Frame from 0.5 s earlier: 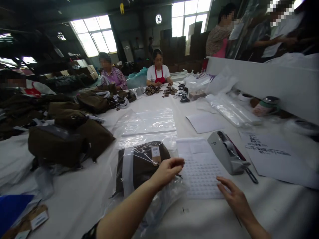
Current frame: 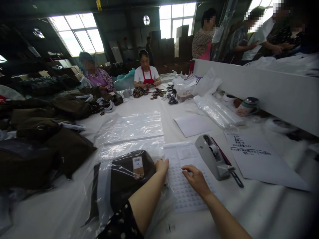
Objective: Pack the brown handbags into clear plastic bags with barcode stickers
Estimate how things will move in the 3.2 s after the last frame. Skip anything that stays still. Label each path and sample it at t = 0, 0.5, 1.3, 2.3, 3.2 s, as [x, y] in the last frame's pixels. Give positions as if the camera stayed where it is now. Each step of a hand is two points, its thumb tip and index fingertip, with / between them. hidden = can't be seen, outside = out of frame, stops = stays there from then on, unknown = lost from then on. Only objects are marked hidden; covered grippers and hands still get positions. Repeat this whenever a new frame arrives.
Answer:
brown handbag in clear plastic bag: [125, 183] [125, 183] [125, 183] [125, 183] [130, 190]
small barcode sticker: hidden hidden hidden [171, 164] [85, 178]
left hand: [169, 160]/[167, 159] [169, 159]/[167, 159] [169, 158]/[167, 160] [170, 157]/[171, 158] [92, 199]/[92, 185]
right hand: [184, 172]/[182, 170] [178, 167]/[176, 166] [176, 165]/[175, 165] [174, 166]/[173, 168] [84, 180]/[93, 180]

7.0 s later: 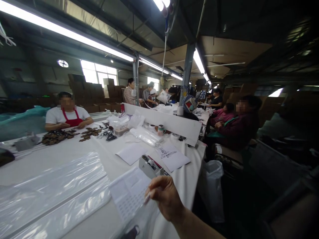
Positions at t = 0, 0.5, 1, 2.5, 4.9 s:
brown handbag in clear plastic bag: [132, 229] outside outside outside outside
right hand: [149, 197]/[150, 190] [162, 174]/[150, 175] [138, 212]/[136, 212] outside outside

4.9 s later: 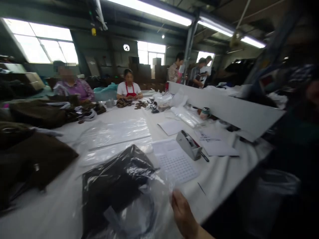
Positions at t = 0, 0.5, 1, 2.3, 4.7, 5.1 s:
brown handbag in clear plastic bag: [120, 189] [127, 177] [127, 185] [124, 188] hidden [123, 184]
right hand: [174, 196]/[171, 204] [177, 187]/[177, 176] [176, 188]/[169, 176] outside [206, 156]/[212, 158] [143, 185]/[149, 183]

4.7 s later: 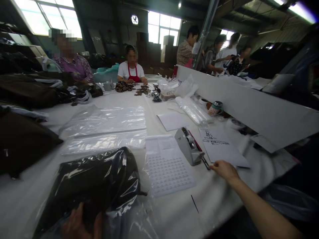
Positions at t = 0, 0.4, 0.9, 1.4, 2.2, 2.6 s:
brown handbag in clear plastic bag: hidden [92, 192] [93, 194] [99, 182] [89, 219] [81, 226]
right hand: [208, 165]/[215, 169] [107, 209]/[117, 205] [97, 182]/[100, 164] [143, 231]/outside outside [82, 238]/outside

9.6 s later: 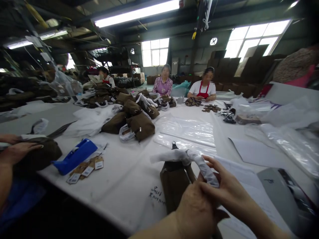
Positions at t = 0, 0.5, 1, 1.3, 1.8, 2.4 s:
brown handbag with wrapped handles: [179, 186] [186, 205] [192, 236] stops
left hand: [227, 213]/[223, 181] [154, 170]/[163, 170] [173, 185]/[174, 169] [178, 193]/[169, 180] [172, 191]/[166, 186] [171, 191]/[165, 186]
right hand: [202, 180]/[203, 157] outside/[212, 233] outside/[234, 212] [229, 202]/[226, 200] [234, 214]/[211, 202] [219, 195]/[209, 183]

